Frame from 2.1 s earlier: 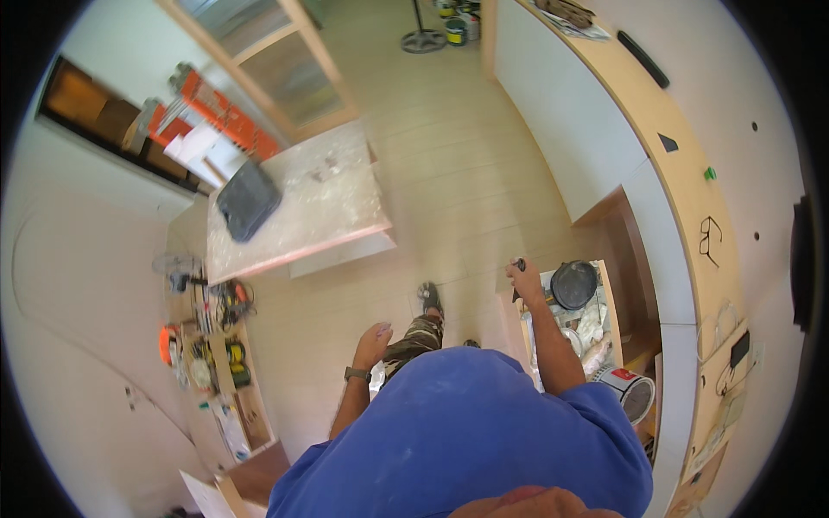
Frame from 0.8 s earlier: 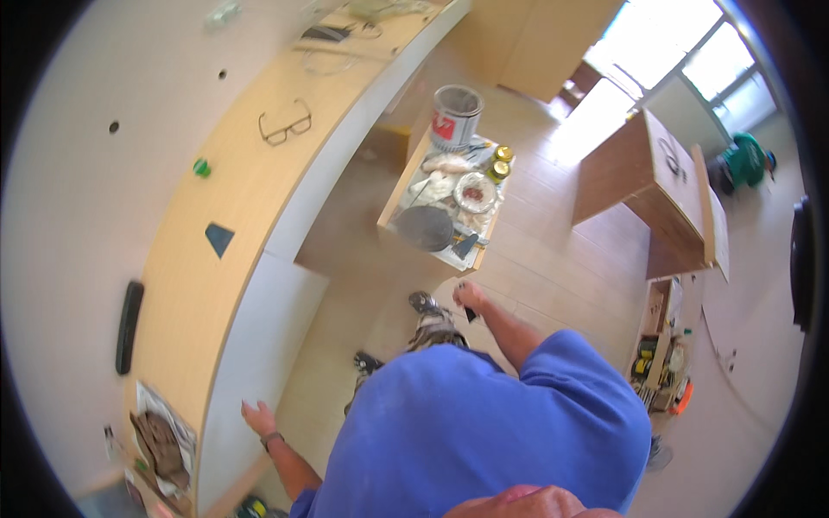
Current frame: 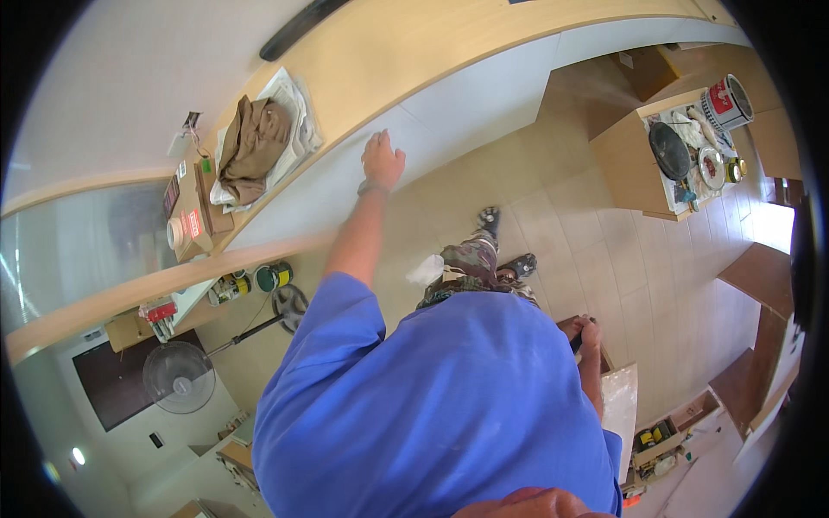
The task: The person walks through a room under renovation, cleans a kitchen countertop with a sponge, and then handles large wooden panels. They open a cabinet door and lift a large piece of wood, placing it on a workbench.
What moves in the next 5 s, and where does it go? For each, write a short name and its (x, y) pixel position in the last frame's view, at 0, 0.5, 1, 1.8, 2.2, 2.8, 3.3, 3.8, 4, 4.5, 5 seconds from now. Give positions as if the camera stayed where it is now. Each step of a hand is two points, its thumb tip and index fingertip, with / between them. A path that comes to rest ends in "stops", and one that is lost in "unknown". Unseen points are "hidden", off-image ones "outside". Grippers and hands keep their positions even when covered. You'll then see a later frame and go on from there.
black putty scraper: (578, 341) hidden hidden (571, 219) (541, 172) (544, 171) stops
white cabinet door: (477, 104) (487, 100) (493, 100) (543, 120) stops
white cabinet door: (317, 194) (317, 194) (317, 194) (317, 194) (317, 194) (326, 182) (350, 201) (358, 213) stops
left hand: (398, 150)/(383, 129) (427, 133)/(414, 106) (441, 135)/(422, 110) (514, 219)/(521, 182) (466, 176)/(471, 164) (421, 127)/(416, 125) (439, 192)/(434, 187) (425, 237)/(429, 231) (415, 235)/(424, 223) stops
right hand: (581, 319)/(580, 321) (548, 344)/(551, 341) (549, 354)/(549, 355) (559, 202)/(564, 202) (534, 174)/(545, 160) stops

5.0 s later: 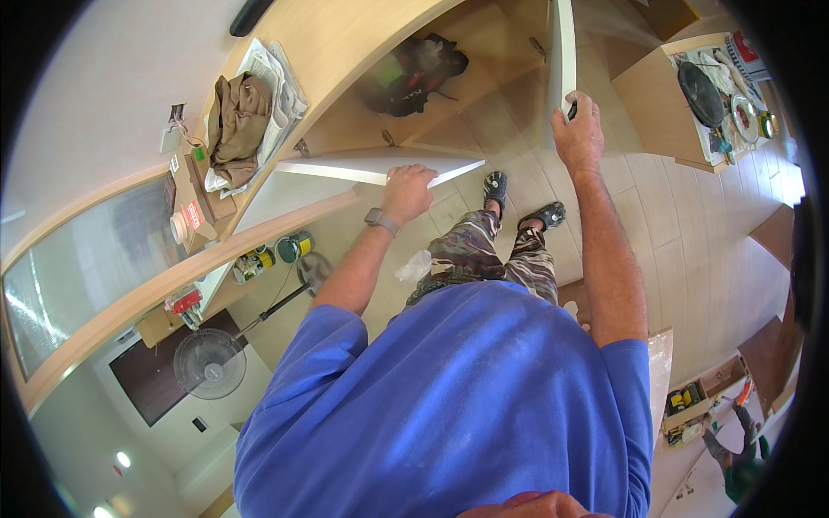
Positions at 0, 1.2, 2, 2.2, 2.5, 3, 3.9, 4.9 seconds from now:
black putty scraper: (573, 111) (572, 110) (568, 108) (568, 109) (568, 109) (545, 100) (479, 100) (587, 308)
white cabinet door: (561, 65) (562, 61) (559, 58) (559, 58) (560, 59) (555, 52) (514, 45) (490, 40)
white cabinet door: (365, 168) (366, 167) (359, 165) (359, 164) (359, 164) (346, 158) (336, 150) (335, 143)
left hand: (424, 191)/(434, 177) (426, 189)/(435, 172) (409, 183)/(409, 163) (409, 180)/(409, 160) (408, 179)/(409, 159) (409, 148)/(410, 129) (399, 129)/(392, 108) (416, 120)/(417, 106)
right hand: (558, 110)/(571, 97) (556, 109)/(570, 98) (550, 108)/(565, 95) (550, 108)/(566, 96) (550, 108)/(566, 96) (528, 99)/(542, 90) (466, 104)/(474, 72) (583, 282)/(586, 280)

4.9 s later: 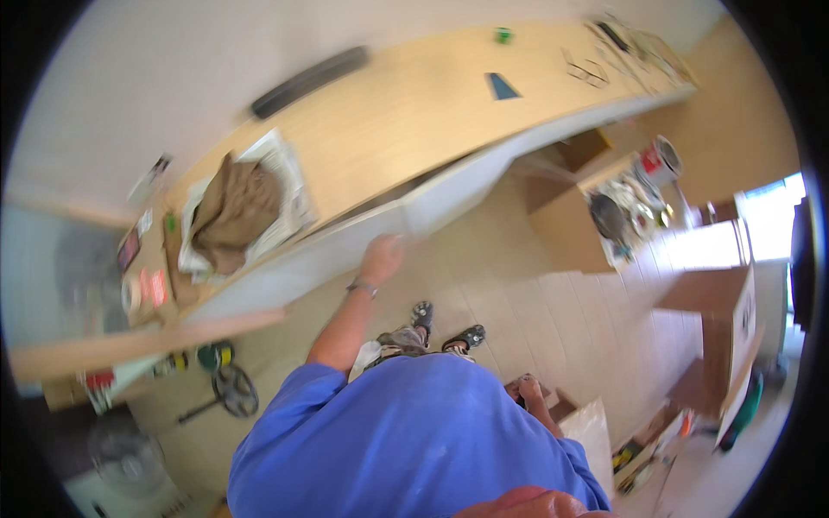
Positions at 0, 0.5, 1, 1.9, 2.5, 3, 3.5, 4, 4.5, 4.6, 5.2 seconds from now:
black putty scraper: (522, 400) (503, 404) (506, 414) (575, 393) (602, 407) (615, 410) (677, 342) (708, 303) (735, 260) (737, 259) (746, 266)
left hand: (401, 249)/(401, 237) (422, 227)/(422, 218) (426, 248)/(425, 241) (480, 282)/(473, 289) (616, 296)/(609, 293) (655, 285)/(649, 281) (685, 265)/(679, 263) (706, 217)/(701, 216) (717, 216)/(710, 214) (719, 213)/(714, 211) (743, 230)/(741, 229)
right hand: (516, 381)/(517, 379) (507, 382)/(510, 379) (513, 394)/(515, 392) (591, 374)/(588, 370) (618, 399)/(617, 399) (621, 396)/(621, 397) (680, 331)/(678, 331) (712, 292)/(709, 293) (738, 250)/(735, 251) (740, 250)/(736, 251) (749, 262)/(745, 264)

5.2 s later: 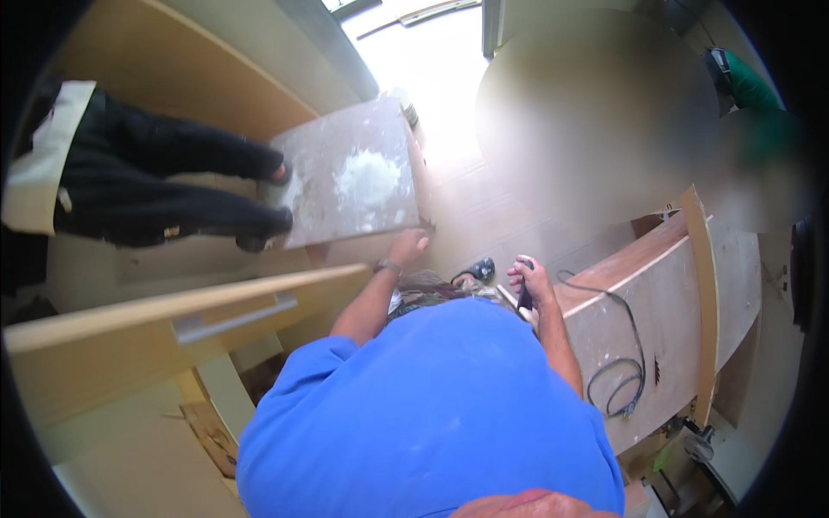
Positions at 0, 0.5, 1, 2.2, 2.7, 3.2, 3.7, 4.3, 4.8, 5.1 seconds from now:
black putty scraper: (525, 293) (560, 239) (565, 199) (471, 230) (441, 284) (423, 335) (392, 429) (476, 504) outside outside
left hand: (426, 239)/(422, 232) (439, 176)/(438, 173) (447, 95)/(447, 98) (514, 90)/(512, 96) (535, 138)/(535, 141) (612, 290)/(616, 294) (568, 385)/(582, 383) (589, 470)/(595, 469) (601, 476)/(604, 472) (625, 470)/(627, 468)
right hand: (518, 262)/(517, 256) (562, 210)/(561, 211) (571, 174)/(571, 178) (490, 224)/(489, 230) (467, 284)/(465, 286) (448, 345)/(446, 344) (414, 438)/(413, 436) (494, 507)/(493, 505) (470, 497)/(466, 498) outside

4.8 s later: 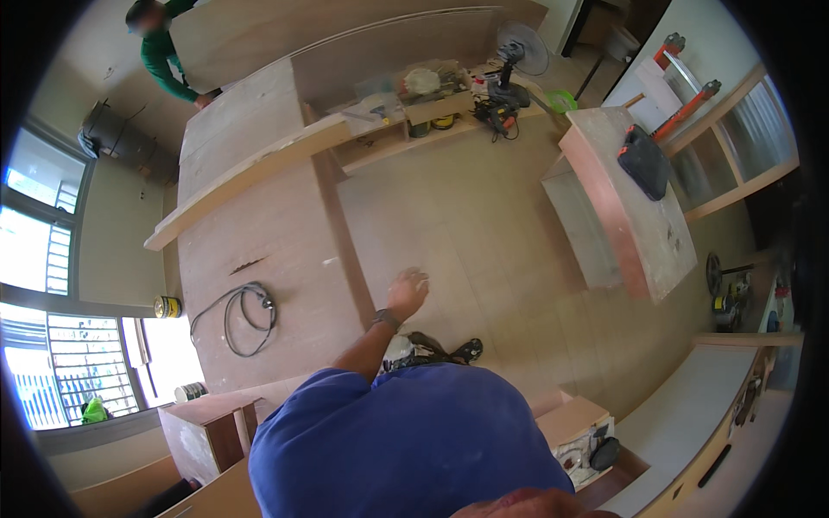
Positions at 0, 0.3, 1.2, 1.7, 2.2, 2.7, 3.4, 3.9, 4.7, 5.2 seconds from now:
black putty scraper: (540, 364) (578, 307) (598, 130) (592, 72) hidden hidden hidden hidden hidden hidden
large plywood sheet: (311, 26) (311, 26) (311, 26) (311, 26) (311, 26) outside outside outside outside outside
left hand: (426, 284)/(425, 278) (434, 234)/(433, 229) (457, 69)/(452, 69) (473, 39)/(469, 41) (490, 13)/(485, 14) (501, 54)/(497, 58) (566, 108)/(571, 119) (519, 30)/(512, 27) outside outside
right hand: (516, 417)/(518, 420) (578, 279)/(576, 286) (608, 111)/(608, 112) (585, 68)/(589, 72) (573, 33)/(573, 34) outside (529, 4)/(527, 3) outside outside outside

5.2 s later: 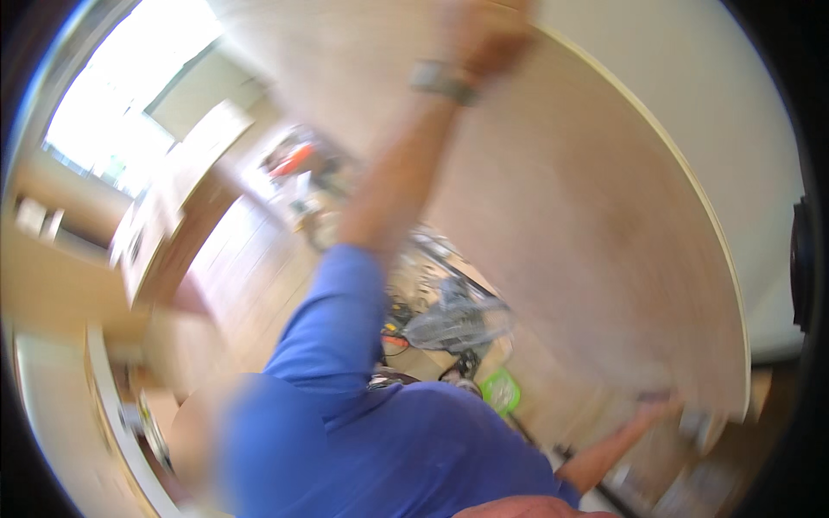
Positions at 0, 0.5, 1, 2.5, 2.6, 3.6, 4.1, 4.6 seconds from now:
large plywood sheet: (544, 194) (452, 155) (370, 120) (204, 347) (148, 350) (212, 430) (245, 391) (248, 371)
left hand: (505, 0)/(495, 7) (326, 104)/(295, 85) (382, 241)/(412, 240) outside outside outside outside outside
right hand: (676, 395)/(672, 386) (731, 346)/(726, 323) (692, 251)/(691, 231) (467, 412)/(480, 394) (454, 419)/(468, 403) (418, 370)/(415, 345) (481, 192)/(515, 175) (486, 202)/(515, 214)

